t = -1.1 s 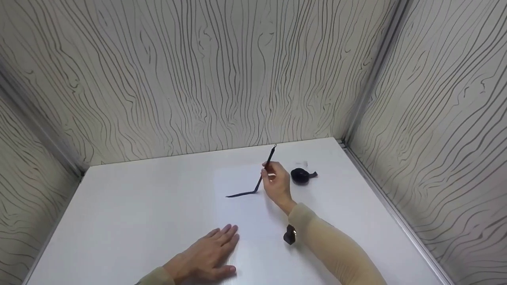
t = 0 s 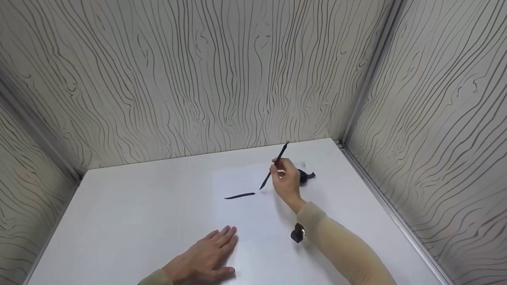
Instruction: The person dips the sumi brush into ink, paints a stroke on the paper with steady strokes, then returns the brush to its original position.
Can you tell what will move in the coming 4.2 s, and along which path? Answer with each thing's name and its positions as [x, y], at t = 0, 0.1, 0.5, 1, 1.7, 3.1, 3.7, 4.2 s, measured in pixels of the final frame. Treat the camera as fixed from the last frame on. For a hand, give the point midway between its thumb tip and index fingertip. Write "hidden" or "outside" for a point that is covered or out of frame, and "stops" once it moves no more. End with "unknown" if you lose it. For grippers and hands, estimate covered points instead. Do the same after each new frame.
black sumi brush: [274, 165] [278, 163] [295, 156] [309, 155] [316, 169] [315, 195] stops
right hand: [278, 170] [282, 168] [299, 162] [313, 161] [317, 172] [320, 201] [321, 205] [321, 205]

